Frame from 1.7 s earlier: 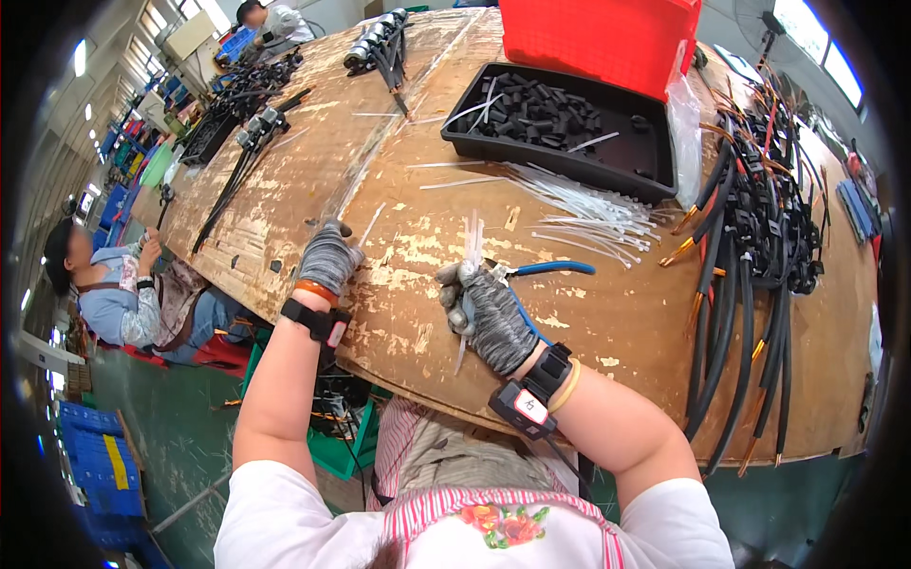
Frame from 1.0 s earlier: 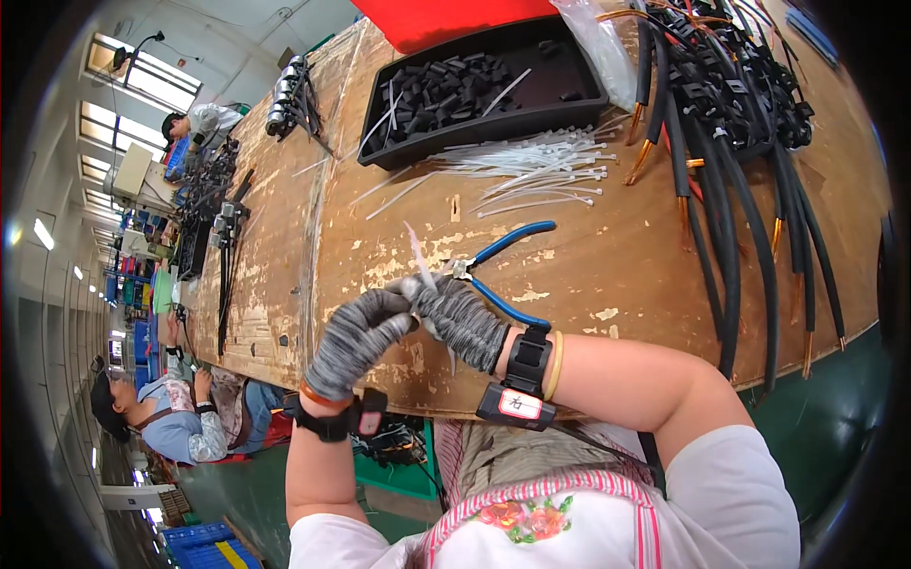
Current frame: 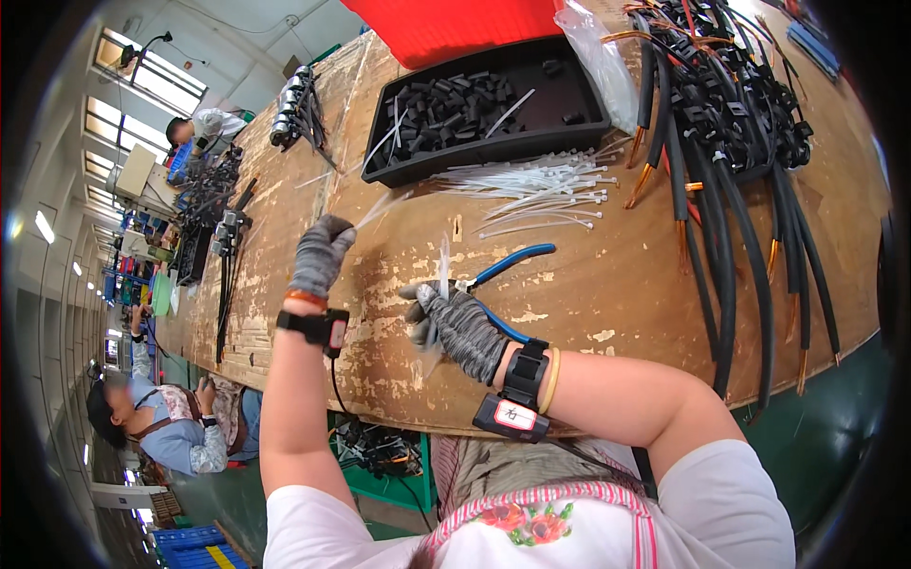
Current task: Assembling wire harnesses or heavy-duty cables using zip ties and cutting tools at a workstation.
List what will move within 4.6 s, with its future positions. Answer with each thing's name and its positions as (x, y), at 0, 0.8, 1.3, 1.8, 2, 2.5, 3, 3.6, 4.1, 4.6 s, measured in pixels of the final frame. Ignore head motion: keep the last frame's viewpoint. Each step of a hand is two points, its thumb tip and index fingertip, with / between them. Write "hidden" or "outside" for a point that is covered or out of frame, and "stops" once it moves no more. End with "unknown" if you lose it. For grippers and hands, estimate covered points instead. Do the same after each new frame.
bundle of white zip tie offcuts: (441, 287) (441, 298) (443, 295) (439, 296) (436, 295) (433, 289) (378, 335) (679, 427) (711, 407) hidden
few white zip tie offcuts: (390, 131) (390, 131) (407, 122) (517, 90) (520, 107) (402, 97) hidden hidden hidden hidden
white zip tie offcut: (510, 112) (510, 112) (510, 112) (510, 112) (529, 100) (416, 88) hidden hidden hidden hidden
left hand: (359, 230)/(356, 229) (389, 133)/(379, 130) (399, 133)/(387, 133) (502, 105)/(486, 101) (513, 130)/(489, 116) (392, 148)/(397, 136) (400, 372)/(397, 338) (565, 487)/(569, 466) (526, 469)/(524, 462) (420, 434)/(422, 429)
right hand: (424, 287)/(411, 300) (422, 296)/(420, 325) (422, 293)/(413, 319) (414, 299)/(409, 317) (412, 303)/(409, 311) (415, 294)/(407, 308) (379, 356)/(382, 340) (661, 460)/(636, 453) (729, 389)/(718, 395) (763, 339)/(753, 338)

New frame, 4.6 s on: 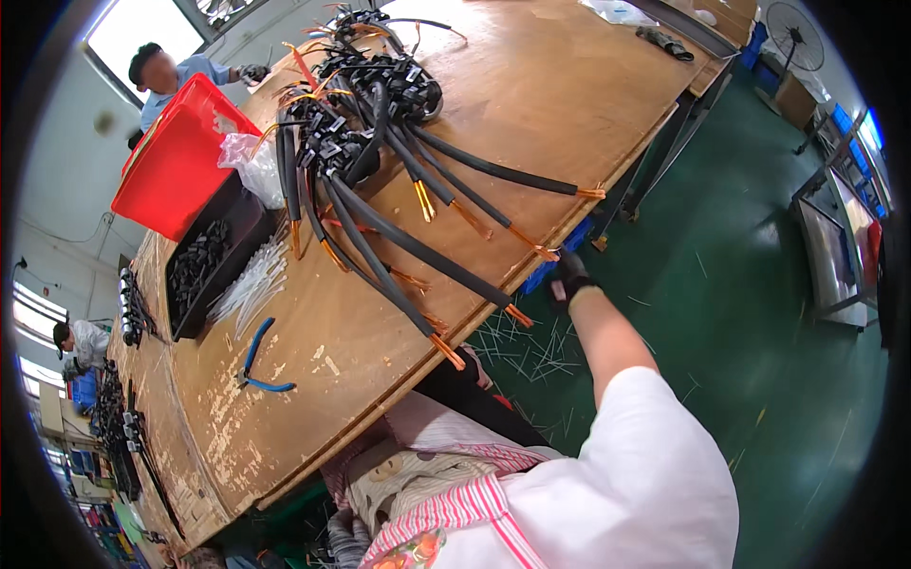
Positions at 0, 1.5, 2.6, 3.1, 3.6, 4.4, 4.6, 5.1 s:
left hand: (348, 515)/(349, 510) (415, 542)/(397, 523) (403, 527)/(395, 515) (412, 536)/(397, 517) (407, 550)/(394, 529) (411, 536)/(394, 519) (401, 545)/(389, 530) (426, 555)/(405, 543)
right hand: (562, 246)/(558, 252) (495, 331)/(490, 334) (485, 337)/(481, 341) (488, 337)/(484, 341) (483, 339)/(481, 343) (477, 341)/(475, 343) (476, 343)/(474, 345) (466, 352)/(465, 354)

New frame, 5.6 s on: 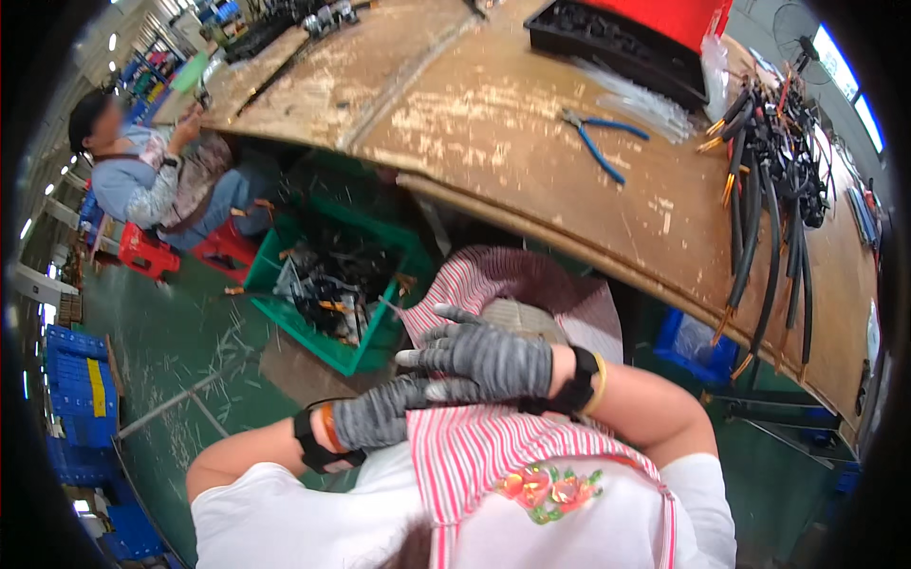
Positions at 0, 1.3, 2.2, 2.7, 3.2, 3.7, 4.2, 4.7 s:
left hand: (437, 409)/(459, 396) (427, 380)/(435, 362) (450, 378)/(443, 337) (456, 358)/(459, 327) (429, 395)/(443, 386) (379, 361)/(381, 363) (378, 266)/(372, 268) (348, 276)/(351, 276)
right hand: (445, 396)/(426, 366) (466, 397)/(452, 382) (443, 411)/(439, 393) (439, 414)/(443, 402) (439, 403)/(443, 386) (477, 345)/(464, 318) (556, 228)/(547, 210) (538, 193)/(534, 185)

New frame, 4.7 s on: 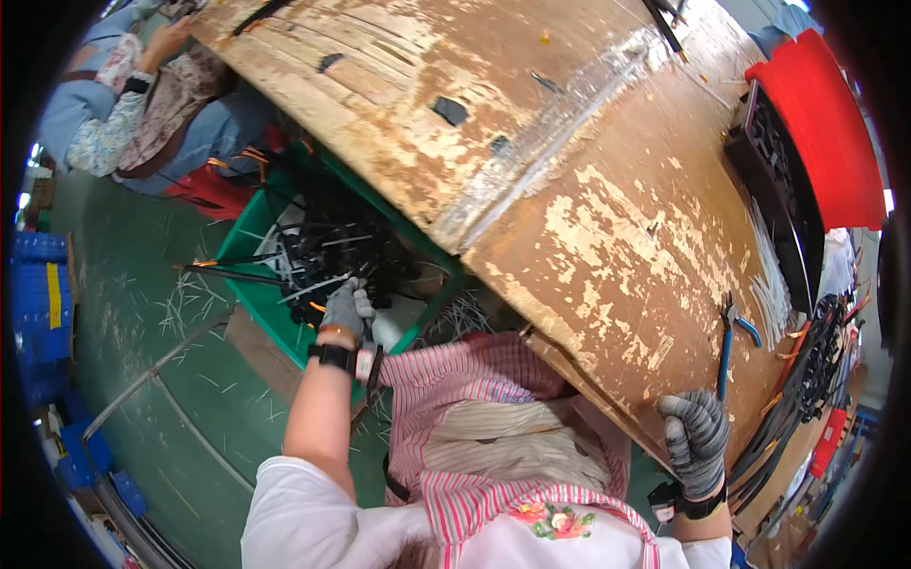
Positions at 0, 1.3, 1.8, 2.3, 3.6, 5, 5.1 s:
blue-handled cutters: (733, 330) (733, 330) (733, 330) (724, 310) (708, 236) (672, 281) (668, 282)
black cable assembly with connector block: (342, 292) (626, 243) (606, 222) (594, 211) (593, 208) (576, 271) (572, 266)
left hand: (343, 290)/(347, 291) (597, 279)/(632, 197) (621, 266)/(607, 203) (597, 247)/(582, 191) (597, 249)/(571, 185) (611, 294)/(595, 263) (606, 292)/(582, 247)
right hand: (665, 423)/(665, 410) (639, 244)/(645, 226) (744, 279)/(735, 232) (717, 353)/(735, 317) (689, 262)/(674, 239) (646, 305)/(657, 243) (645, 304)/(656, 241)

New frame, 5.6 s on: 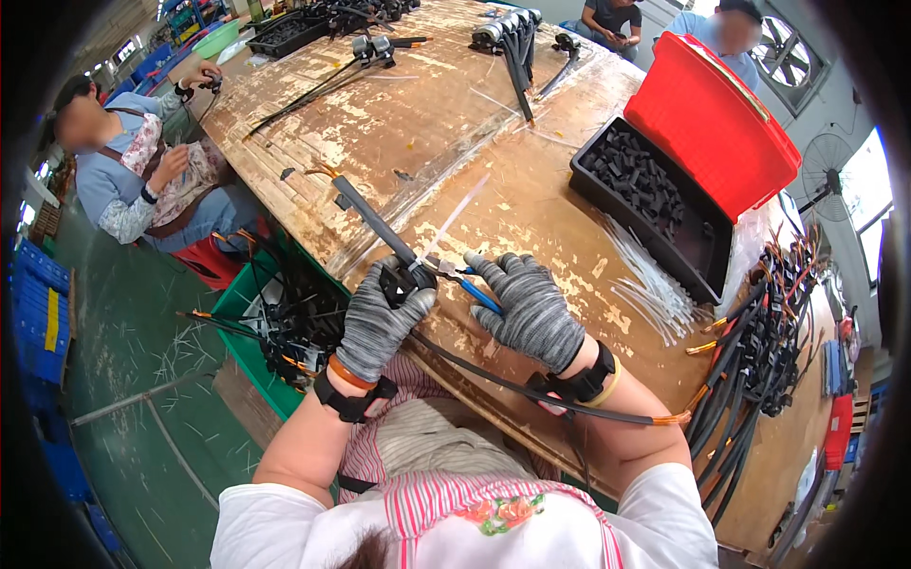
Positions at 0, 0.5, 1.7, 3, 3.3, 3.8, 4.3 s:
blue-handled cutters: (467, 282) (465, 279) (482, 257) stops
black cable assembly with connector block: (407, 282) (408, 281) (421, 282) (725, 351) (804, 406) (800, 437) (786, 391)
left hand: (431, 298)/(416, 266) (434, 296)/(418, 268) (431, 305)/(415, 240) (715, 406)/(733, 287) (707, 415)/(724, 303) (550, 415)/(564, 395) (547, 421)/(557, 404)
right hand: (484, 307)/(476, 254) (476, 299)/(470, 252) (503, 460)/(469, 408) (642, 526)/(686, 423) (787, 476)/(784, 430) (796, 433)/(795, 433) (784, 385)/(775, 383)

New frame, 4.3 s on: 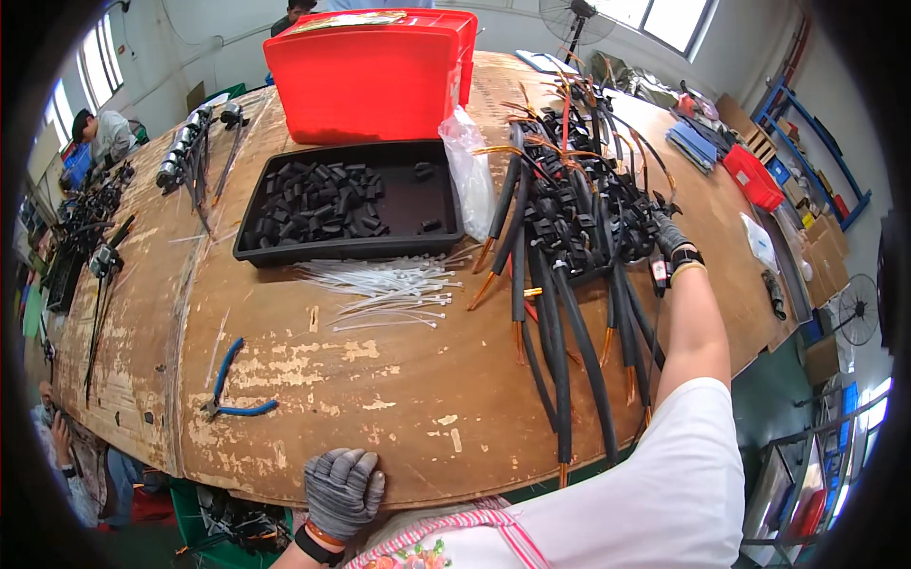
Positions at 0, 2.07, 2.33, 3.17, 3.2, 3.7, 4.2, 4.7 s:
blue-handled cutters: (231, 393) (231, 393) (231, 393) (238, 407) (237, 407) (207, 409) (217, 406) (205, 413)
black cable assembly with connector block: hidden hidden (277, 506) (201, 542) (193, 545) (174, 464) (196, 445) (198, 446)
left hand: (380, 477)/(373, 460) (284, 503)/(282, 503) (281, 484)/(275, 477) (219, 547)/(191, 537) (209, 548)/(182, 539) (197, 477)/(160, 454) (218, 455)/(186, 437) (220, 456)/(186, 438)
right hand: (647, 211)/(637, 217) (299, 416)/(239, 373) (297, 415)/(235, 361) (269, 396)/(225, 377) (267, 394)/(226, 379) (228, 417)/(199, 389) (233, 414)/(204, 384) (211, 417)/(192, 397)

